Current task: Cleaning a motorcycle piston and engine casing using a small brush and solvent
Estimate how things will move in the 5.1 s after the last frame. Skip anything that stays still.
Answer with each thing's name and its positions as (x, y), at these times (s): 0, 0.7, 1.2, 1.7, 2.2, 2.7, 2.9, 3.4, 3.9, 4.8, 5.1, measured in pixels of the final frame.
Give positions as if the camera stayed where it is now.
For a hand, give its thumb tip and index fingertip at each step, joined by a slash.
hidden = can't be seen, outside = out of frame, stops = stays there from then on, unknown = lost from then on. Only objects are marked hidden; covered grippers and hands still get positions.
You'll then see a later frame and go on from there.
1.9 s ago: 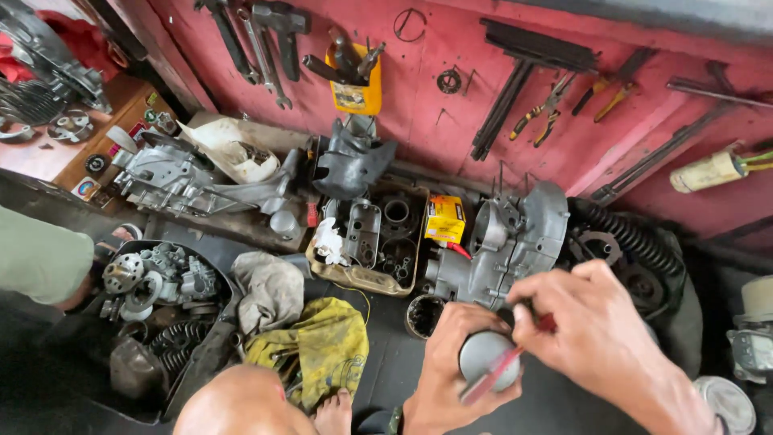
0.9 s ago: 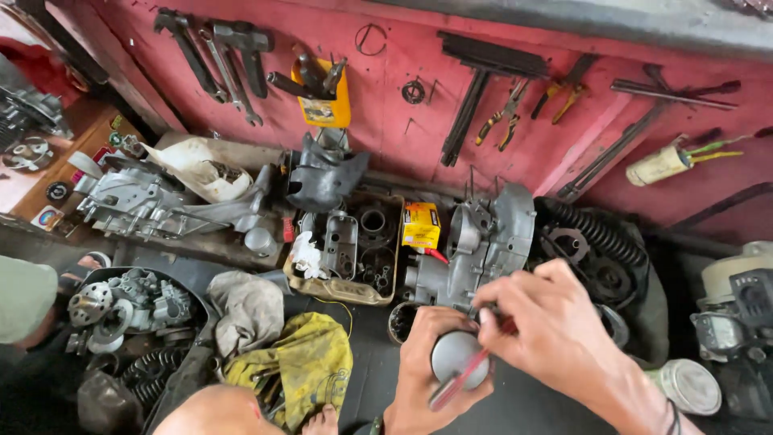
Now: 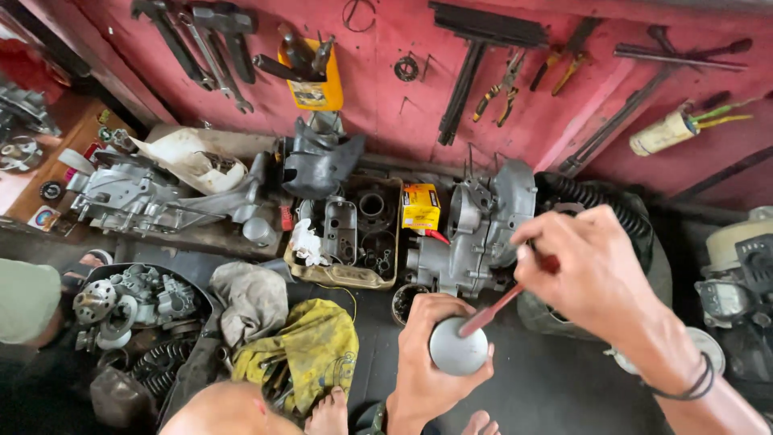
small red-handled brush: (506, 298) (475, 343) (468, 348) (474, 329) (489, 309) (504, 290) (486, 311) (480, 328) (484, 334) (498, 282) (493, 308)
right hand: (525, 252)/(520, 247) (488, 297)/(483, 286) (478, 298)/(474, 286) (489, 281)/(482, 269) (508, 260)/(501, 256) (524, 247)/(522, 238) (503, 263)/(495, 257) (494, 287)/(488, 273) (495, 293)/(491, 280) (518, 238)/(513, 226) (510, 260)/(502, 249)

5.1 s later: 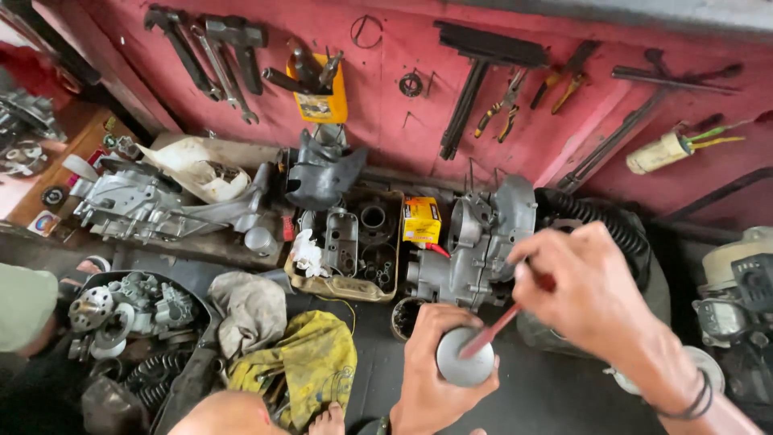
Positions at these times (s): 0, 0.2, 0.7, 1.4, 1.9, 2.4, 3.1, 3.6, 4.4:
small red-handled brush: (505, 319) (510, 313) (511, 310) (483, 351) (476, 362) (496, 342) (519, 308) (503, 330) (504, 338)
right hand: (522, 272)/(515, 261) (526, 267)/(521, 261) (527, 267)/(522, 258) (495, 306)/(488, 291) (484, 316)/(478, 303) (514, 296)/(503, 282) (539, 264)/(538, 254) (521, 285)/(511, 276) (522, 294)/(518, 289)

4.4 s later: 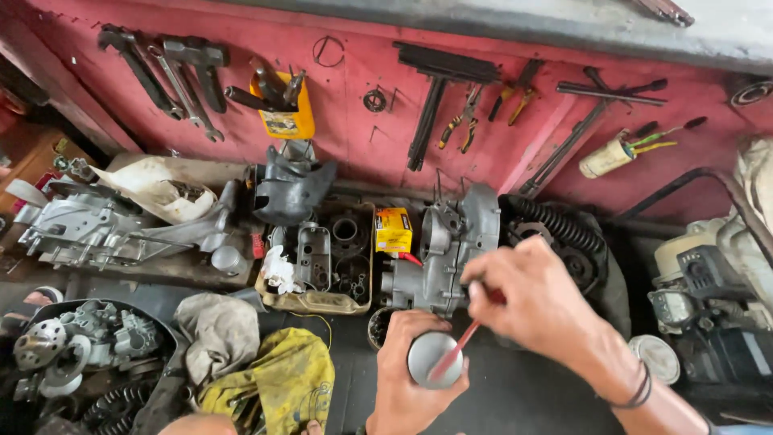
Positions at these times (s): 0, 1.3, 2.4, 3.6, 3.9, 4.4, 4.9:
small red-handled brush: (465, 337) (464, 357) (458, 352) (474, 313) (481, 313) (475, 303) (462, 322)
right hand: (479, 293)/(475, 289) (474, 308)/(466, 298) (467, 302)/(459, 291) (489, 273)/(487, 266) (496, 268)/(492, 254) (492, 258)/(502, 263) (473, 279)/(476, 280)

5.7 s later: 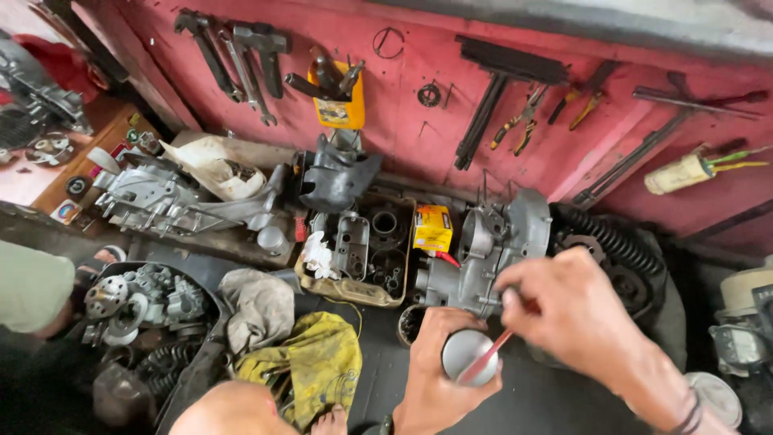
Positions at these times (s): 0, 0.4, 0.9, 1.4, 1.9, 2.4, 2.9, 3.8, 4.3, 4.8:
round grey metal piston: (470, 358) (472, 362) (469, 353) (471, 353) (472, 353) (473, 352) (476, 352) (480, 357) (477, 358) (487, 357)
small red-handled brush: (496, 346) (511, 340) (515, 311) (522, 311) (528, 310) (521, 324) (519, 330) (524, 337) (537, 318) (536, 320)
left hand: (499, 368)/(483, 327) (502, 375)/(486, 332) (497, 361)/(482, 322) (499, 361)/(485, 326) (501, 361)/(486, 324) (500, 364)/(488, 323) (502, 363)/(491, 324) (508, 369)/(493, 330) (506, 368)/(493, 325) (516, 369)/(504, 330)
right hand: (511, 301)/(505, 290) (531, 297)/(523, 286) (538, 269)/(530, 260) (542, 272)/(549, 269) (548, 270)/(542, 253) (541, 285)/(539, 281) (541, 288)/(531, 280) (543, 290)/(536, 281) (561, 277)/(568, 277) (556, 278)/(549, 269)

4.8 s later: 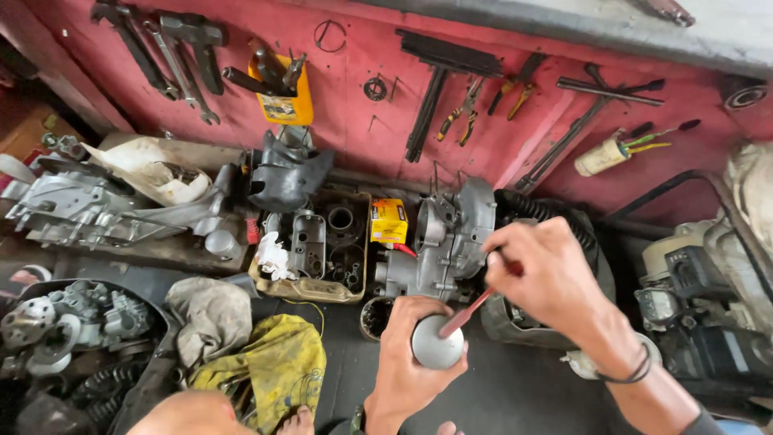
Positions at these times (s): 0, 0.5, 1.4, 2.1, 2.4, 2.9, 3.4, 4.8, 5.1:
small red-handled brush: (479, 301) (475, 301) (473, 315) (468, 311) (475, 298) (465, 319) (454, 334) (481, 308) (484, 305)
right hand: (495, 260)/(488, 252) (490, 261)/(482, 253) (489, 271)/(482, 263) (481, 269)/(473, 263) (490, 259)/(482, 250) (479, 274)/(471, 267) (466, 287)/(456, 277) (498, 265)/(492, 259) (502, 262)/(496, 251)

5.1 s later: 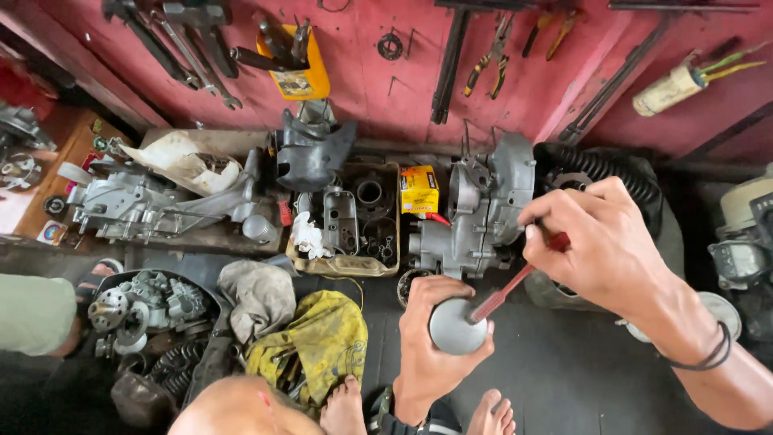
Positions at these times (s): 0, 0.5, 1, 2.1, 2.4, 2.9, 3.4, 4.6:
small red-handled brush: (515, 282) (503, 288) (483, 314) (498, 298) (514, 280) (510, 288) (497, 304) (487, 334)
left hand: (489, 329)/(468, 291) (490, 326)/(469, 290) (494, 331)/(474, 294) (493, 332)/(475, 297) (498, 331)/(476, 296) (499, 334)/(479, 299) stops
right hand: (534, 234)/(526, 222) (524, 239)/(515, 232) (497, 260)/(493, 254) (514, 251)/(504, 240) (536, 232)/(530, 221) (533, 239)/(522, 230) (515, 258)/(504, 247) (501, 281)/(494, 272)

